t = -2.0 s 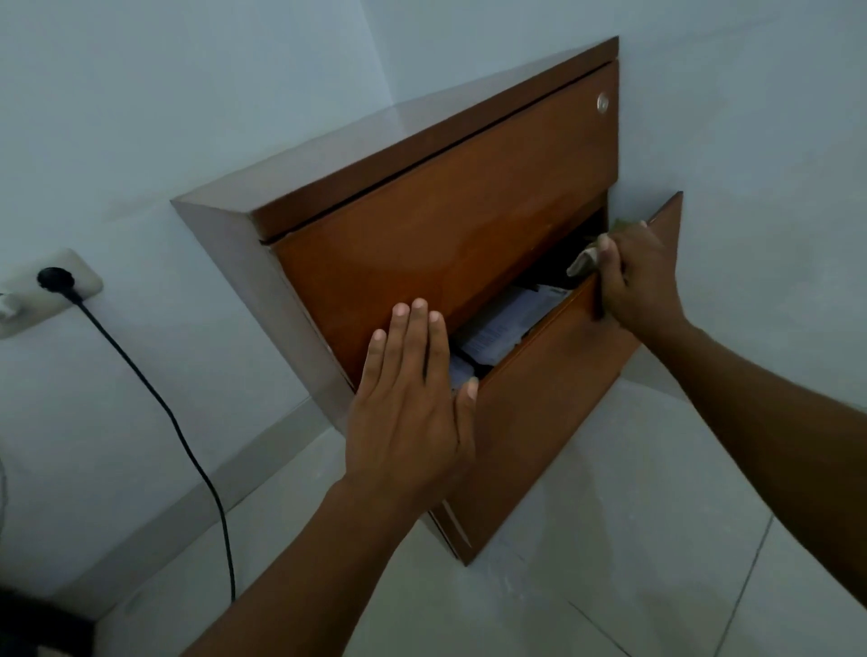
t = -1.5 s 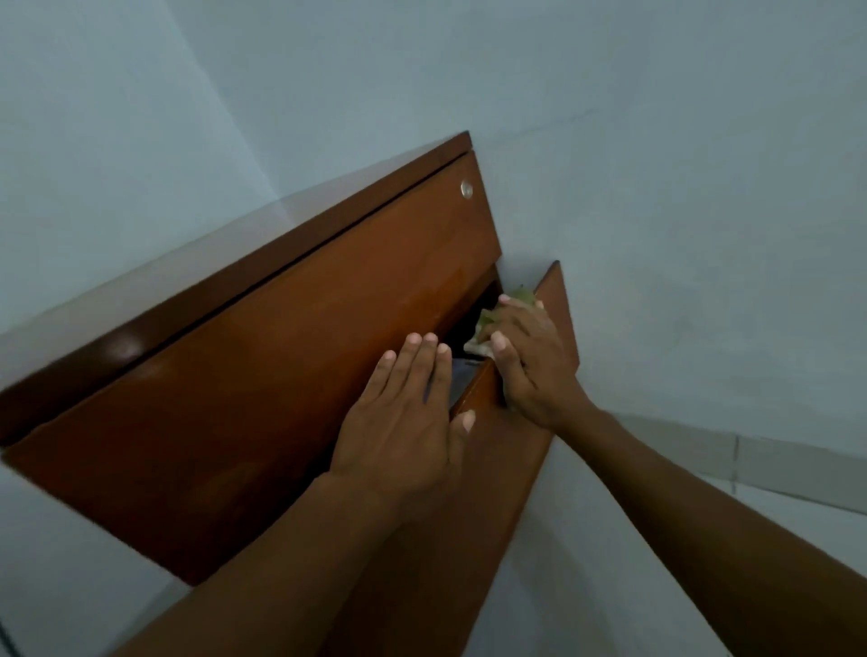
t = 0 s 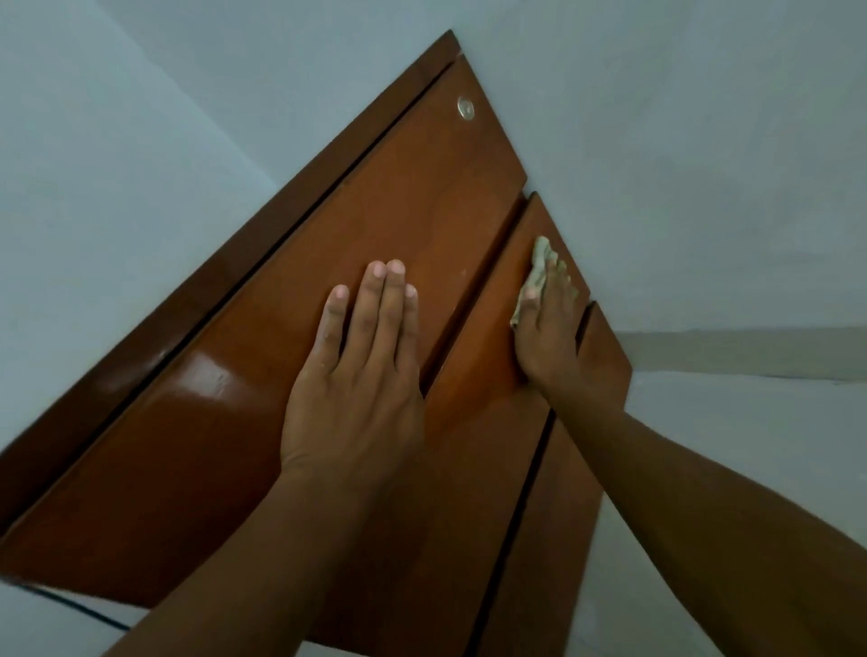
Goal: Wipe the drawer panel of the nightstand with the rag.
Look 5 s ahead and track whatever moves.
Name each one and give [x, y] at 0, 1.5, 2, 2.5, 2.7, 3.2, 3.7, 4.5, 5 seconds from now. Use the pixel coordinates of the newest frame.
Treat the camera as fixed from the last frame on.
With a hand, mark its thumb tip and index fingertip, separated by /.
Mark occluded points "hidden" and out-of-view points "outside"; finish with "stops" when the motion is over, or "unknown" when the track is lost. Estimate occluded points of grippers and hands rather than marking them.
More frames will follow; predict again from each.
green and white striped rag: [536, 275] [480, 362] [573, 355] [457, 477] [510, 355] [566, 400] [487, 441] [448, 399] [431, 474]
left hand: [416, 356]/[398, 269] [442, 394]/[421, 314] [443, 396]/[431, 312] [454, 406]/[439, 320] [447, 401]/[434, 318] [456, 393]/[445, 317] [472, 397]/[456, 315] [453, 612]/[437, 533] outside/[495, 623]
right hand: [534, 287]/[547, 263] [476, 389]/[485, 333] [604, 338]/[599, 315] [428, 525]/[433, 457] [508, 375]/[518, 331] [596, 383]/[600, 348] [484, 465]/[491, 411] [463, 383]/[446, 347] [419, 491]/[428, 415]

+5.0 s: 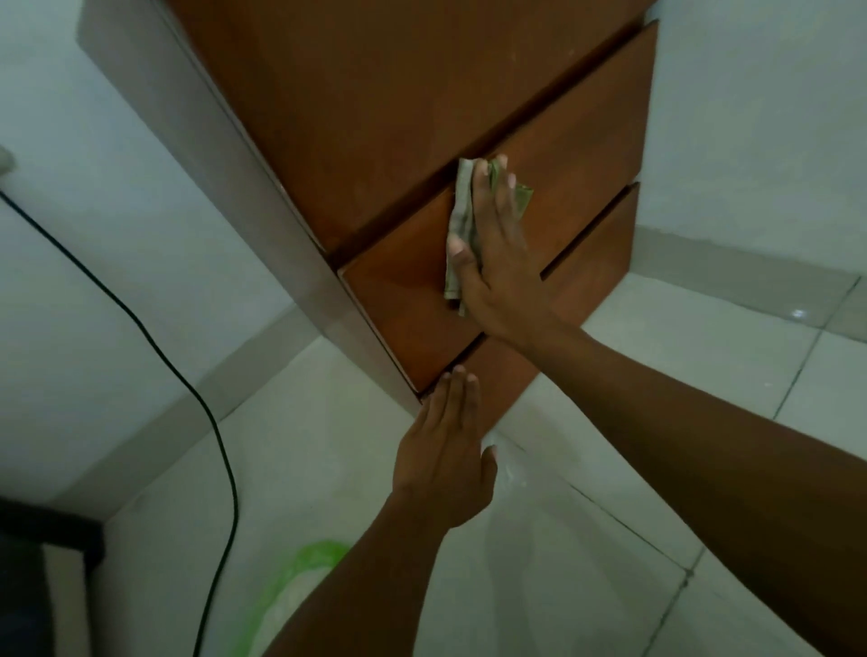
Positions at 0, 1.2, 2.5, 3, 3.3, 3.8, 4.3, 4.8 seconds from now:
green and white striped rag: [471, 224] [472, 221] [489, 361] [590, 252] [623, 218] [552, 301] [635, 207] [615, 269]
wooden bottom drawer: [562, 305] [564, 311] [582, 317] [582, 317] [582, 317] [582, 317] [574, 326] [563, 301]
left hand: [492, 441]/[466, 369] [538, 405]/[450, 355] [492, 469]/[457, 405] [532, 400]/[506, 341] [536, 371]/[524, 310] [544, 366]/[518, 301] [566, 313]/[569, 254] [565, 292]/[572, 252]
right hand: [458, 231]/[489, 171] [454, 234]/[491, 173] [485, 402]/[464, 375] [585, 269]/[574, 275] [623, 226]/[612, 235] [535, 345]/[515, 330] [629, 226]/[611, 219] [647, 252]/[642, 242]

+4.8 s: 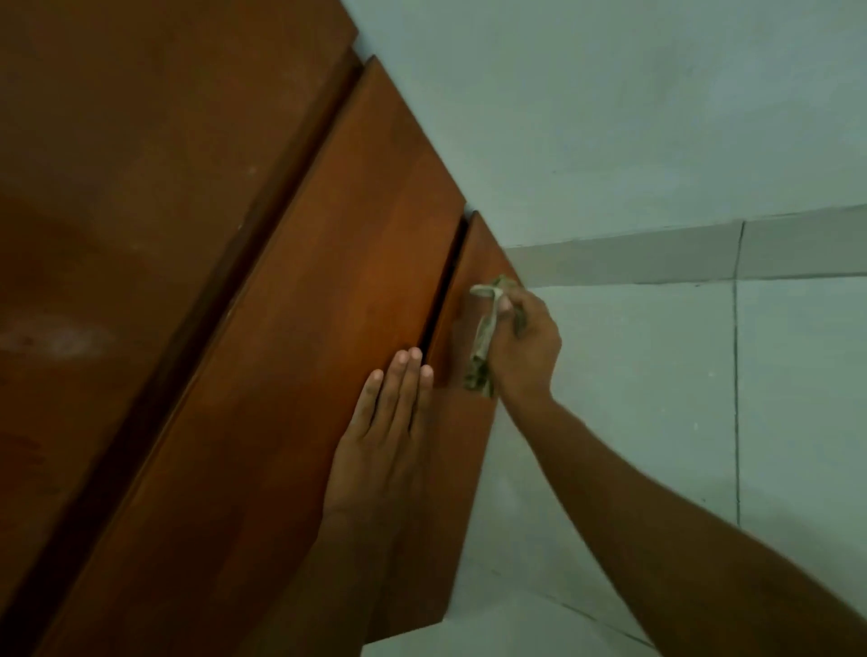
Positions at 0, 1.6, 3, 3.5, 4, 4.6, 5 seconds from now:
green and white striped rag: [486, 332] [397, 502] [485, 315] [490, 397] [436, 431] [476, 403] [455, 367]
left hand: [425, 424]/[416, 360] [403, 315]/[400, 241] [414, 331]/[418, 257] [415, 327]/[417, 254] [395, 324]/[410, 263] [426, 364]/[431, 301] [428, 364]/[431, 300]
right hand: [509, 299]/[499, 290] [371, 540]/[383, 479] [473, 336]/[484, 310] [499, 405]/[507, 379] [429, 466]/[438, 421] [485, 395]/[493, 371] [453, 386]/[463, 349]

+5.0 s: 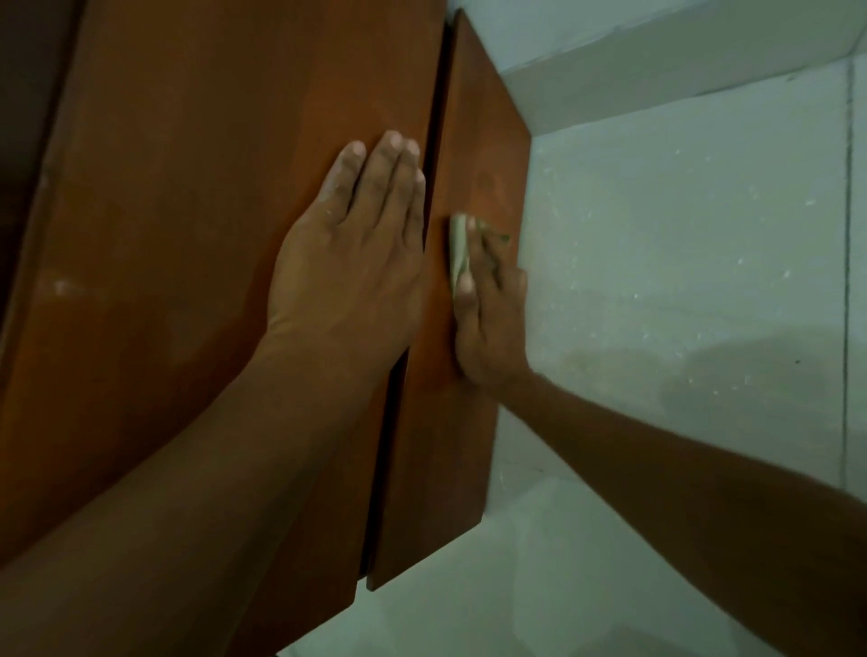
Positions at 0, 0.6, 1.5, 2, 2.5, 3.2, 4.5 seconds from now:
green and white striped rag: [467, 251] [436, 441] [480, 380] [512, 201] [509, 218] [446, 307] hidden
left hand: [437, 243]/[425, 144] [433, 245]/[427, 145] [434, 244]/[427, 141] [439, 244]/[433, 139] [434, 245]/[427, 138] [369, 428]/[329, 300] unknown
right hand: [468, 274]/[474, 225] [437, 453]/[442, 395] [495, 356]/[499, 322] [525, 170]/[524, 157] [522, 196]/[528, 176] [455, 270]/[442, 250] unknown

